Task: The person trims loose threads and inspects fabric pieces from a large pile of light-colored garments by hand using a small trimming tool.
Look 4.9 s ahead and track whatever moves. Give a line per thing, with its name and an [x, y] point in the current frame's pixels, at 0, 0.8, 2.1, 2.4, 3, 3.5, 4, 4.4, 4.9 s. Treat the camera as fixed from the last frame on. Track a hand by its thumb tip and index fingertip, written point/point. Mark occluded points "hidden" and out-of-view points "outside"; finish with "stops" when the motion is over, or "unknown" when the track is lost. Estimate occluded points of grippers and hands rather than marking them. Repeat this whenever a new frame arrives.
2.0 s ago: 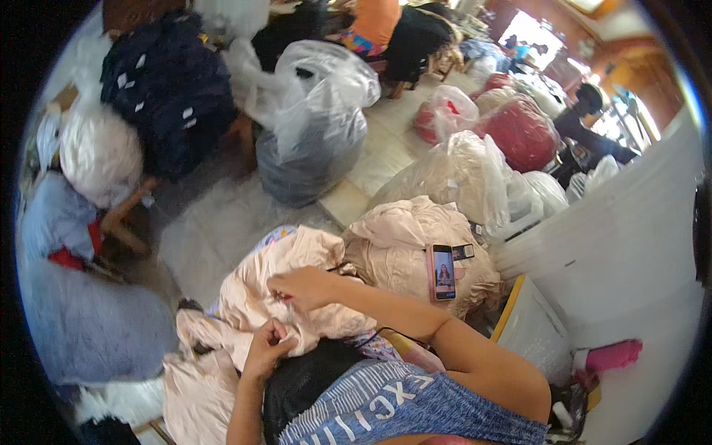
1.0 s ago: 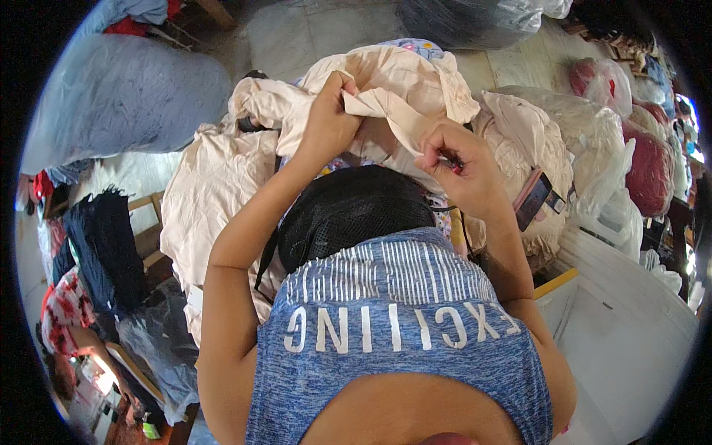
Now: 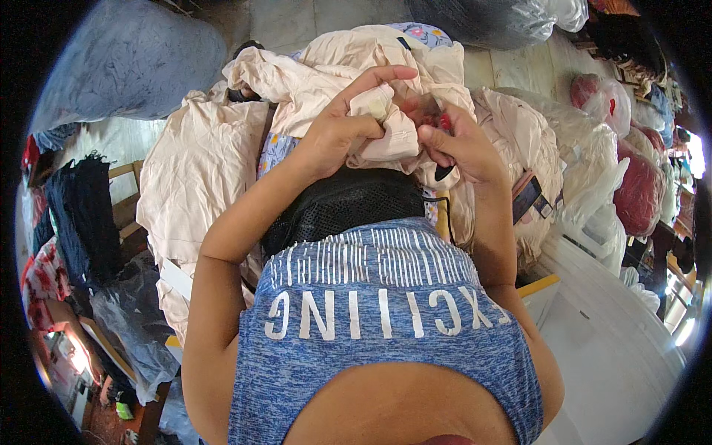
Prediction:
pale peach garment: [362, 95] [378, 100] [373, 105] [378, 108] [377, 110] [379, 108] stops
red-handled thread snips: [441, 122] [487, 124] [473, 141] [468, 142] [439, 136] [436, 137] [437, 139] [433, 137] [471, 145]
left hand: [383, 138]/[408, 74] [379, 113]/[379, 96] [410, 130]/[407, 119] [410, 126]/[403, 105] [409, 131]/[406, 118] [410, 137]/[408, 122] [410, 138]/[405, 123] [411, 143]/[410, 127] [411, 135]/[408, 117]
right hand: [422, 128]/[409, 114] [455, 115]/[461, 105] [440, 125]/[442, 123] [451, 138]/[448, 128] [434, 141]/[441, 142] [435, 142]/[442, 140] [437, 146]/[442, 141] [433, 147]/[439, 146] [438, 134]/[443, 127]

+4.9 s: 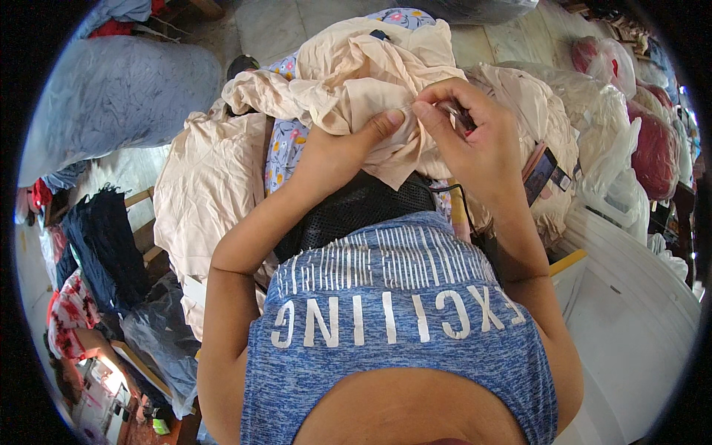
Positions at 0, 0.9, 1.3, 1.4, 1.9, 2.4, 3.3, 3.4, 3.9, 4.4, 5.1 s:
pale peach garment: [362, 95] [361, 103] [362, 105] [361, 106] [360, 106] [366, 104] [357, 109] [358, 108] stops
red-handled thread snips: [462, 118] [448, 124] [430, 141] [429, 142] [425, 150] [477, 120] [485, 114] [472, 111] [422, 139] stops
left hand: [397, 118]/[392, 101] [398, 122]/[403, 115] [405, 135]/[410, 128] [406, 134]/[412, 132] [410, 138]/[418, 132] [408, 149]/[416, 125] [391, 128]/[409, 111] [390, 134]/[409, 119] [393, 127]/[409, 116] [394, 129]/[409, 115] [401, 136]/[410, 104]
right hand: [423, 112]/[429, 103] [435, 133]/[443, 110] [445, 148]/[443, 131] [444, 150]/[442, 133] [441, 153]/[435, 140] [439, 130]/[441, 120] [465, 132]/[461, 94] [452, 128]/[449, 86] [436, 150]/[427, 128] [442, 149]/[419, 132] [441, 154]/[422, 138]

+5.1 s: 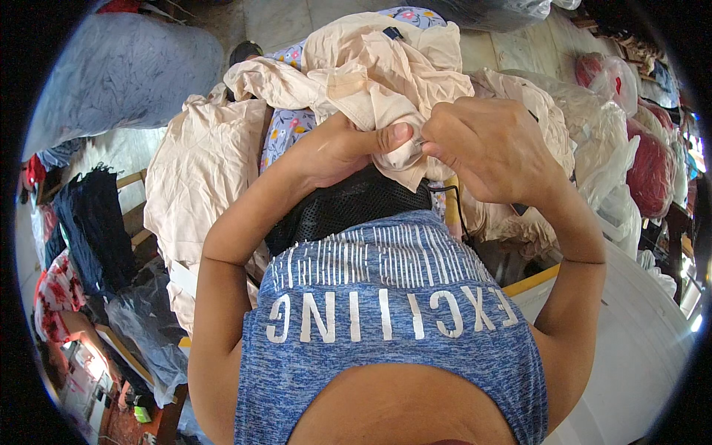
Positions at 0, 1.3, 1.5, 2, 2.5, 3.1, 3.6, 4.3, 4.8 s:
red-handled thread snips: [426, 140] [472, 139] [478, 131] [484, 126] [483, 144] [463, 155] [469, 150] [466, 140] [461, 125]
left hand: [407, 132]/[417, 101] [411, 129]/[423, 118] [415, 134]/[425, 117] [414, 118]/[420, 95] [407, 124]/[415, 99] [403, 113]/[421, 123] [398, 111]/[416, 126] [403, 112]/[420, 124] [405, 111]/[421, 124]
right hand: [446, 153]/[429, 136] [430, 151]/[439, 115] [437, 141]/[445, 119] [446, 123]/[453, 112] [431, 131]/[436, 119] [446, 145]/[428, 120] [431, 145]/[427, 127] [440, 145]/[430, 132] [446, 141]/[453, 104]

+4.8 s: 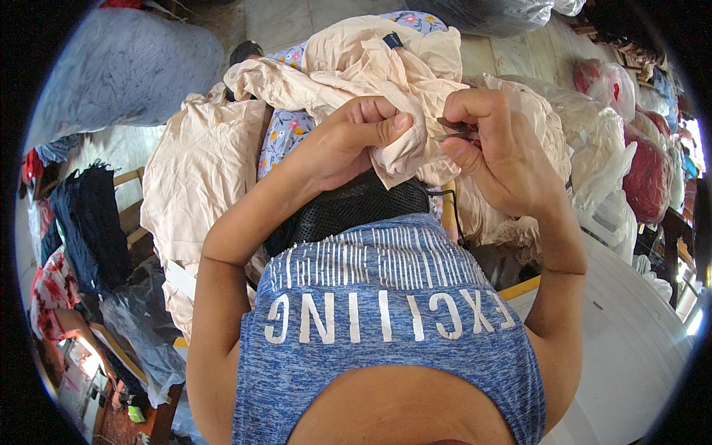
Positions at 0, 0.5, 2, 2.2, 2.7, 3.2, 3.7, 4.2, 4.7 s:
pale peach garment: [367, 89] hidden [366, 90] [366, 90] [366, 91] [389, 89] [427, 89] [405, 109] [387, 95]
red-handled thread snips: [462, 131] [437, 135] [430, 135] [428, 139] [472, 129] [474, 124] [477, 121] [478, 118] [430, 94]
right hand: [446, 147]/[454, 111] [441, 147]/[433, 122] [433, 145]/[431, 120] [443, 151]/[435, 130] [448, 144]/[438, 103] [431, 147]/[423, 129] [419, 144]/[424, 129] [450, 108]/[462, 96] [426, 75]/[427, 66]

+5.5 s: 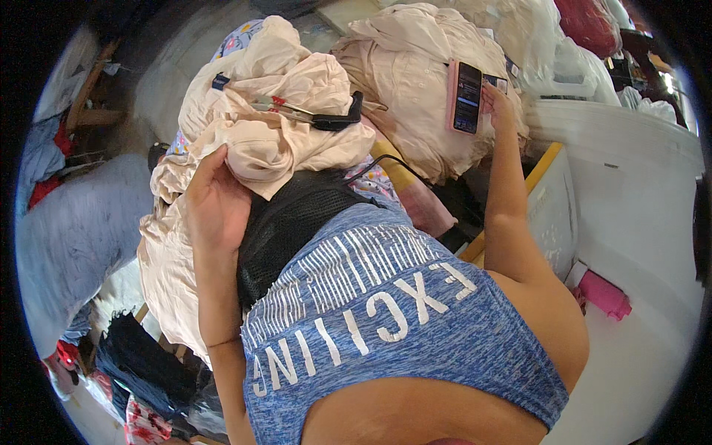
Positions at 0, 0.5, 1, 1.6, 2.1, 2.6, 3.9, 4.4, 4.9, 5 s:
pale peach garment: [265, 128] [267, 129] [264, 128] [265, 127] [265, 127] [264, 127] [231, 134] [241, 139] [221, 139] [223, 138]
red-handled thread snips: [274, 103] [274, 103] [274, 103] [274, 103] [274, 103] [274, 103] [322, 94] [330, 19] [291, 97] [288, 103]
left hand: [214, 148]/[239, 126] [216, 150]/[237, 127] [213, 152]/[237, 129] [215, 149]/[238, 127] [214, 149]/[236, 127] [212, 151]/[235, 128] [229, 130]/[231, 117] [259, 174]/[268, 155] [243, 136]/[253, 129] [245, 137]/[254, 128]
right hand: [487, 85]/[483, 84] [481, 85]/[481, 83] [483, 85]/[481, 82] [480, 84]/[481, 83] [481, 84]/[481, 83] [486, 88]/[486, 86] [296, 134]/[290, 99] [300, 35]/[305, 36] [251, 127]/[252, 113] [245, 127]/[248, 115]

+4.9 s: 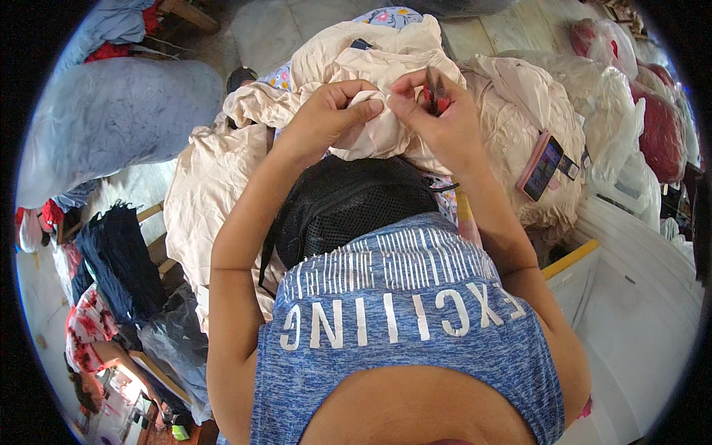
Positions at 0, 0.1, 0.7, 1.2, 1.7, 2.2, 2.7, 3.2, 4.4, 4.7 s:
pale peach garment: [358, 95] [361, 95] [377, 94] [362, 93] stops
red-handled thread snips: [436, 98] [433, 101] [413, 100] [425, 110] [425, 112] [435, 142] [405, 108] stops
left hand: [381, 105]/[388, 104] [383, 107]/[388, 103] [379, 102]/[380, 104] [377, 97]/[397, 91] [393, 118]/[400, 117] [389, 107]/[398, 107] [387, 108]/[397, 110] [391, 111]/[401, 116] [388, 105]/[399, 112] [389, 105]/[395, 117]
right hand: [395, 101]/[398, 90] [393, 99]/[398, 91] [387, 103]/[388, 104] [391, 109]/[388, 95] [395, 105]/[396, 99] [418, 110]/[412, 116] [408, 114]/[412, 117] [407, 113]/[411, 117] [403, 118]/[404, 110] [402, 121]/[412, 116]

